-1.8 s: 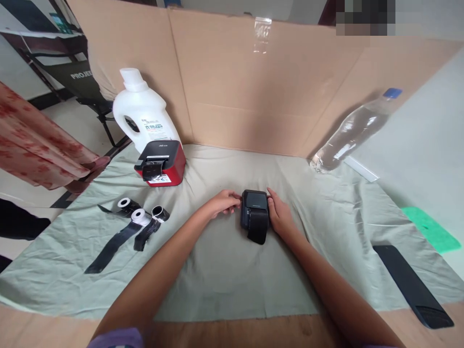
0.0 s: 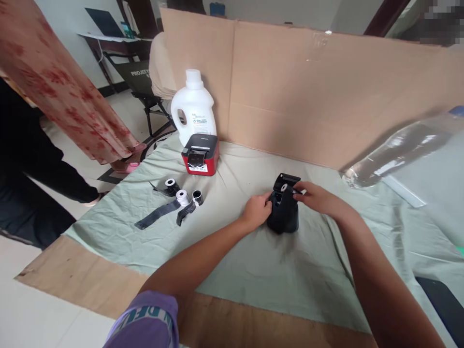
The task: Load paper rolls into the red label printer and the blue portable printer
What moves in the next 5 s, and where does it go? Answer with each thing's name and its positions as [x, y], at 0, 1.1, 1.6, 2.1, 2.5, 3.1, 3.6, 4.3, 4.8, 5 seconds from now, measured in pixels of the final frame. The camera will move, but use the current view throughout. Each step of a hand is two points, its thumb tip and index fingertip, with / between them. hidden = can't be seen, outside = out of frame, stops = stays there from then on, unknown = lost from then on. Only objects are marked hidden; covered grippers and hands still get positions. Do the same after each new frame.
black paper roll with white end: [171, 187] [171, 186] [168, 176] [275, 203] [292, 203] [287, 200] [286, 202] [290, 204] hidden hidden
black paper roll with curved tail: [287, 190] hidden hidden [205, 182] stops
left hand: [269, 202]/[276, 194] [271, 204]/[271, 191] [269, 204]/[271, 191] [266, 193]/[270, 194] [295, 216]/[287, 223] [297, 230]/[293, 237] [287, 224]/[285, 228] [287, 244]/[280, 249] [284, 248]/[275, 252] [284, 249]/[273, 252]
right hand: [294, 195]/[290, 193] [175, 184]/[169, 185] [162, 179]/[155, 173] [278, 201]/[270, 196] [294, 200]/[279, 195] [291, 201]/[278, 194] [286, 196]/[284, 194] [303, 183]/[298, 177] [295, 206]/[291, 199] [293, 207]/[289, 195]

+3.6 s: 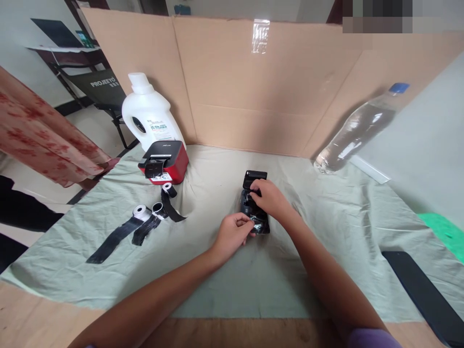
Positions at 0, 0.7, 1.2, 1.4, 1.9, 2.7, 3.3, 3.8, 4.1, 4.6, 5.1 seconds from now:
blue portable printer: [253, 205] [255, 207] [255, 211] [254, 211] [254, 210] [333, 187] [346, 191] stops
red label printer: [165, 162] [165, 162] [165, 162] [165, 162] [165, 162] [165, 162] [165, 162] [165, 162] [164, 161] [218, 165] [259, 198]
left hand: [254, 222]/[252, 227] [252, 243]/[244, 251] [249, 249]/[238, 255] [249, 250]/[238, 255] [248, 228]/[238, 239] [325, 181]/[322, 187] [348, 183]/[342, 188] [166, 150]/[166, 150] [148, 160]/[153, 158] [200, 171]/[198, 157] [248, 211]/[238, 187]
right hand: [254, 192]/[252, 191] [268, 177]/[263, 171] [264, 201]/[260, 195] [262, 202]/[259, 190] [260, 204]/[261, 191] [355, 174]/[338, 174] [372, 179]/[356, 180] [238, 186]/[233, 182] [173, 176]/[178, 149] [221, 184]/[239, 152] [264, 218]/[284, 192]

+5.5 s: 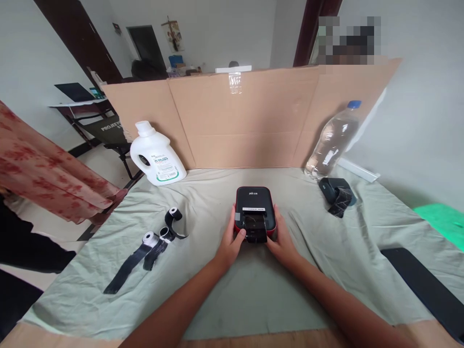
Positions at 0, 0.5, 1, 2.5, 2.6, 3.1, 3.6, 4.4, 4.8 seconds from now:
black paper roll with short tail: hidden hidden hidden hidden hidden [246, 220] [243, 209] [185, 186] [182, 200]
left hand: [243, 227]/[233, 206] [244, 229]/[237, 210] [242, 228]/[239, 218] [238, 229]/[233, 224] [238, 231]/[234, 223] [237, 231]/[235, 224] [238, 232]/[235, 223] [240, 231]/[232, 219] [241, 232]/[232, 219]
right hand: [262, 231]/[276, 205] [262, 234]/[275, 207] [261, 235]/[273, 207] [257, 238]/[267, 209] [257, 239]/[270, 208] [259, 203]/[253, 205] [246, 214]/[248, 212] [185, 185]/[188, 182] [183, 203]/[186, 195]

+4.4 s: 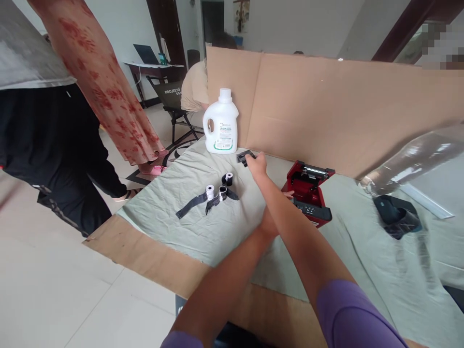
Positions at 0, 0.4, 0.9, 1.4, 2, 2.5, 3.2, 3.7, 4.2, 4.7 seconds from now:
red label printer: [307, 198] [308, 201] [307, 201] [304, 201] [304, 201] [305, 202] [302, 204] [299, 204] stops
thin black paper roll: [223, 192] [223, 192] [223, 192] [277, 185] [306, 190] [299, 197] hidden hidden hidden hidden
black paper roll with short tail: [248, 158] [237, 170] [242, 173] stops
right hand: [248, 156]/[250, 155] [238, 173]/[240, 167] [226, 193]/[221, 194] [293, 193]/[277, 188] [313, 193]/[306, 187] [307, 197]/[301, 194] [325, 194]/[322, 185] [327, 203]/[324, 187] stops

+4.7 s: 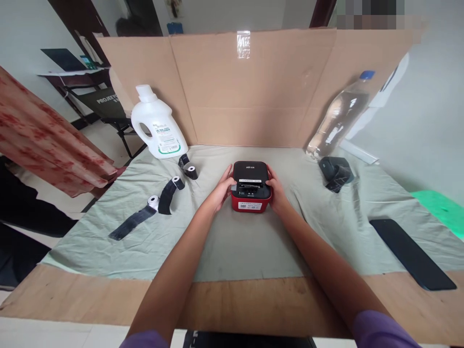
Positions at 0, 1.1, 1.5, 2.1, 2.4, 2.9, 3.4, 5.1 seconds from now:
red label printer: [251, 187] [251, 186] [252, 187] [253, 187] [253, 187] [251, 187] [252, 189] [169, 155]
black paper roll with short tail: [191, 171] [191, 171] [191, 171] [191, 171] [191, 171] [199, 197] hidden [183, 219]

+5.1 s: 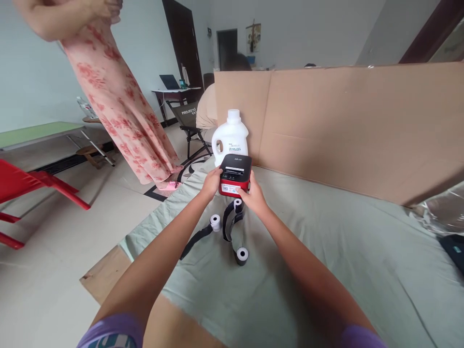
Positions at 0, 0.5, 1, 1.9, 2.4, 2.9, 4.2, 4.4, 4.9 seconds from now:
blue portable printer: [454, 249] [454, 249] [454, 249] [454, 249] [463, 262] [363, 244] [317, 233] stops
left hand: [221, 169]/[227, 165] [221, 172]/[224, 171] [237, 203]/[235, 198] [349, 301]/[344, 280] outside outside [313, 225]/[309, 220] [313, 229]/[312, 226] [309, 228]/[311, 225]

